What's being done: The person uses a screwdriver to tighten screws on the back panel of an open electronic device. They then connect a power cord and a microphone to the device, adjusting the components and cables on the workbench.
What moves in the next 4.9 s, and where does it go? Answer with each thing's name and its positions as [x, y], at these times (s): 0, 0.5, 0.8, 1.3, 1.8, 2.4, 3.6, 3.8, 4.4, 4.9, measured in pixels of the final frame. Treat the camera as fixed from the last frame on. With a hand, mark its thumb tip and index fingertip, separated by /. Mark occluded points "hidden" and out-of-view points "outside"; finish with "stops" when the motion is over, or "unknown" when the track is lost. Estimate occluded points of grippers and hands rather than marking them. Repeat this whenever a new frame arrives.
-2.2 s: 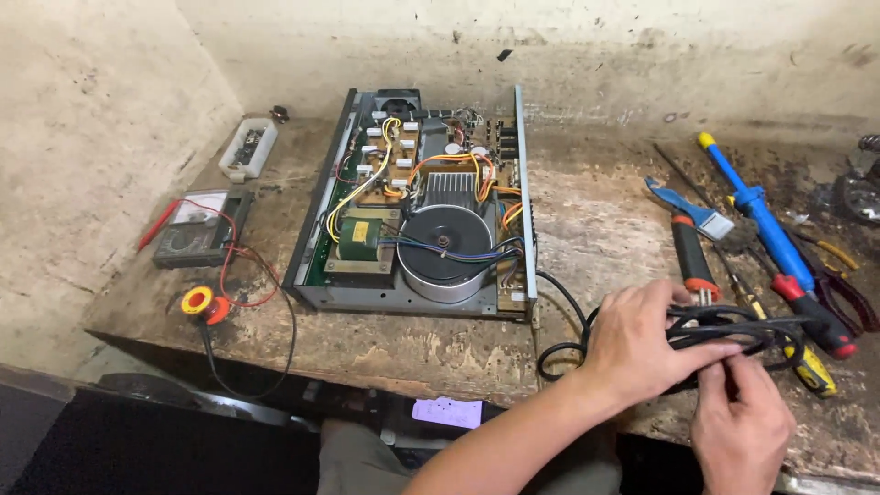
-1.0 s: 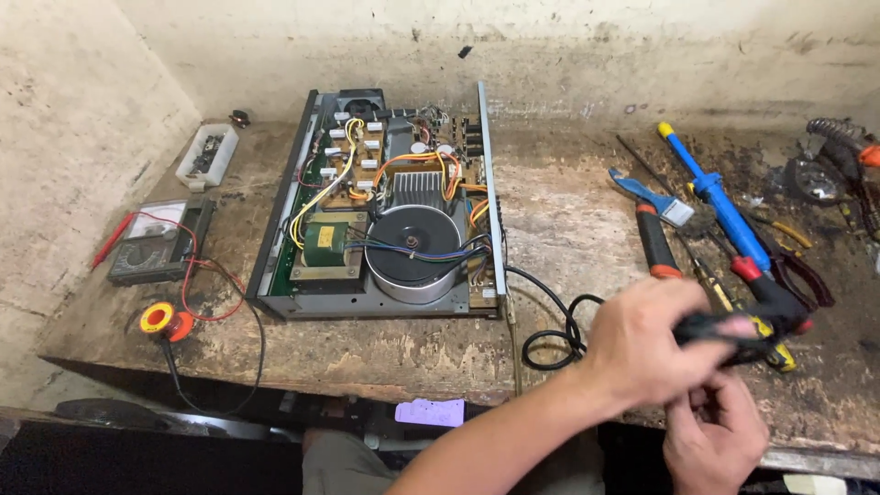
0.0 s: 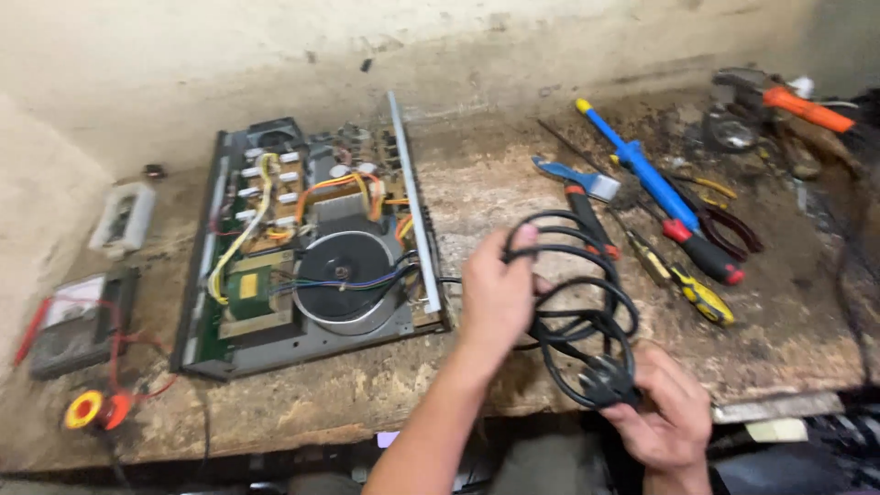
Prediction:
black power cord with plug: [577, 309] [588, 285] [605, 288] [564, 280] [671, 291] [638, 284] [547, 241] [515, 243] [476, 245] [464, 254]
left hand: [530, 231]/[540, 242] [605, 320]/[578, 257] [618, 316]/[582, 254] [548, 243]/[532, 250] [647, 344]/[617, 265] [613, 308]/[616, 302] outside [474, 438]/[469, 483] [642, 422]/[618, 371] [514, 381]/[450, 345]
right hand: [607, 408]/[615, 382] [598, 337]/[611, 337] [604, 332]/[612, 326] [576, 343]/[595, 345] outside [642, 292]/[636, 269] outside [568, 103]/[572, 74] [842, 387]/[750, 335] [528, 299]/[530, 293]

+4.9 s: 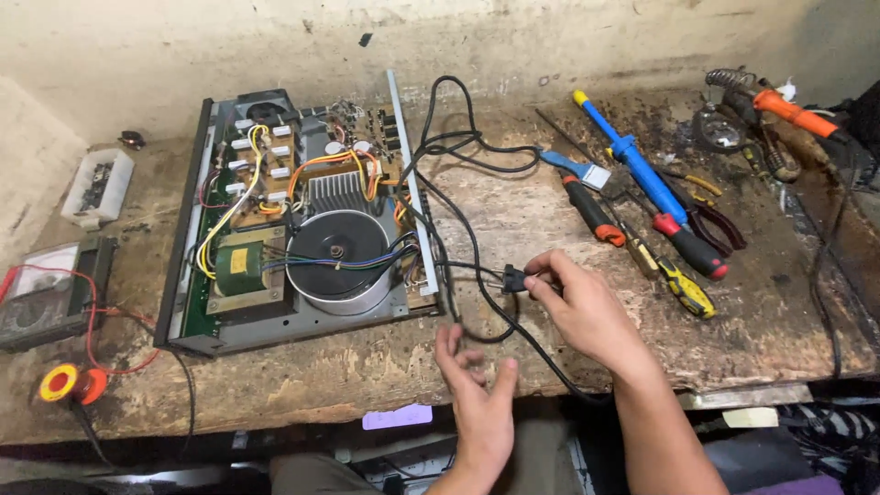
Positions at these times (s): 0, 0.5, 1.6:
black power cord with plug: [467, 234] [467, 243] [507, 209]
left hand: [510, 362]/[447, 325] [495, 315]/[475, 302] [257, 461]/[251, 442]
right hand: [529, 282]/[530, 276] [536, 293]/[532, 284] [656, 161]/[663, 194]

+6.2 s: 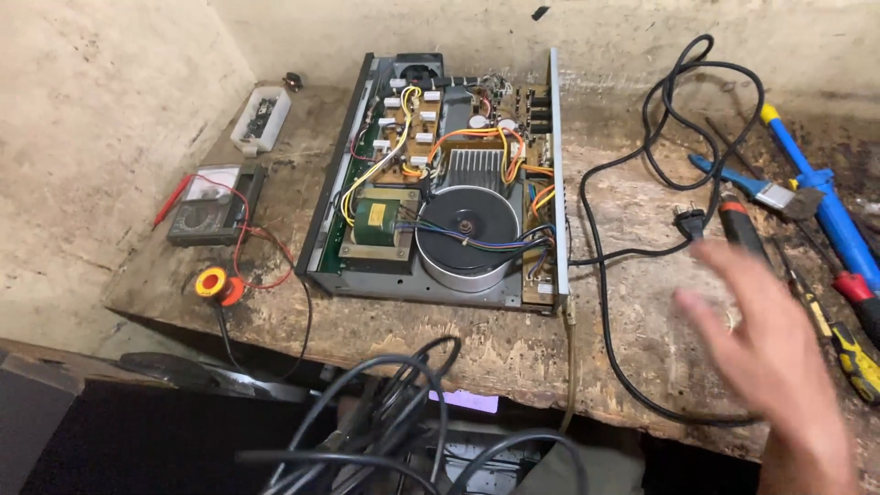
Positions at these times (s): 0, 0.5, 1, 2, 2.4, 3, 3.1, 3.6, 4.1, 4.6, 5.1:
silver microphone with black cable: hidden [411, 431] [502, 338] outside outside outside [25, 90] [262, 37] [348, 54] [491, 121] [507, 178]
right hand: [676, 299]/[682, 255] [489, 427]/[400, 401] [487, 430]/[492, 383] [547, 392]/[507, 335] [395, 417]/[395, 340] [536, 183]/[572, 109] [532, 186]/[564, 129] [597, 154]/[643, 80] [593, 171]/[610, 112] [581, 149]/[608, 145] [670, 110]/[622, 130]

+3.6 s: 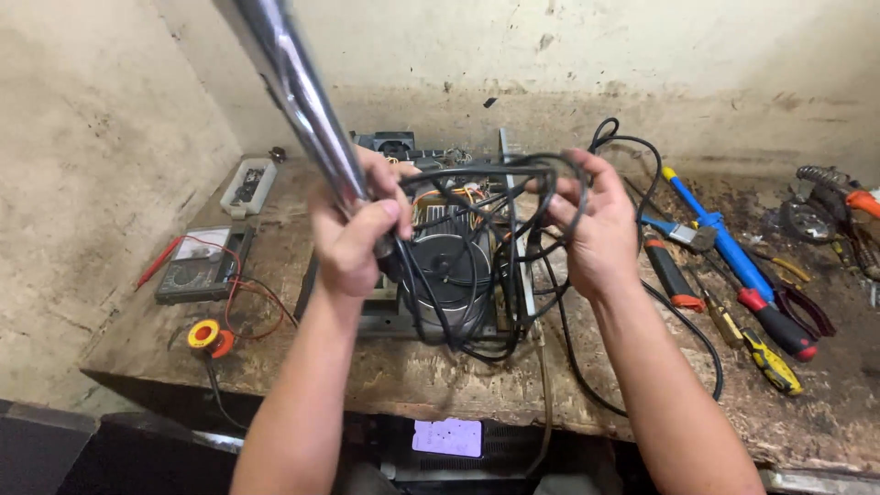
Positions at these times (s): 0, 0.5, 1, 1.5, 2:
silver microphone with black cable: [316, 124] [365, 134] [467, 181] [481, 224] [512, 243]
left hand: [399, 207]/[393, 193] [442, 229]/[442, 214] [500, 300]/[502, 294] [508, 322]/[511, 314] [522, 337]/[526, 329]
right hand: [547, 200]/[572, 151] [546, 216]/[552, 173] [535, 202]/[554, 199] [595, 171]/[563, 187] [520, 186]/[522, 194]

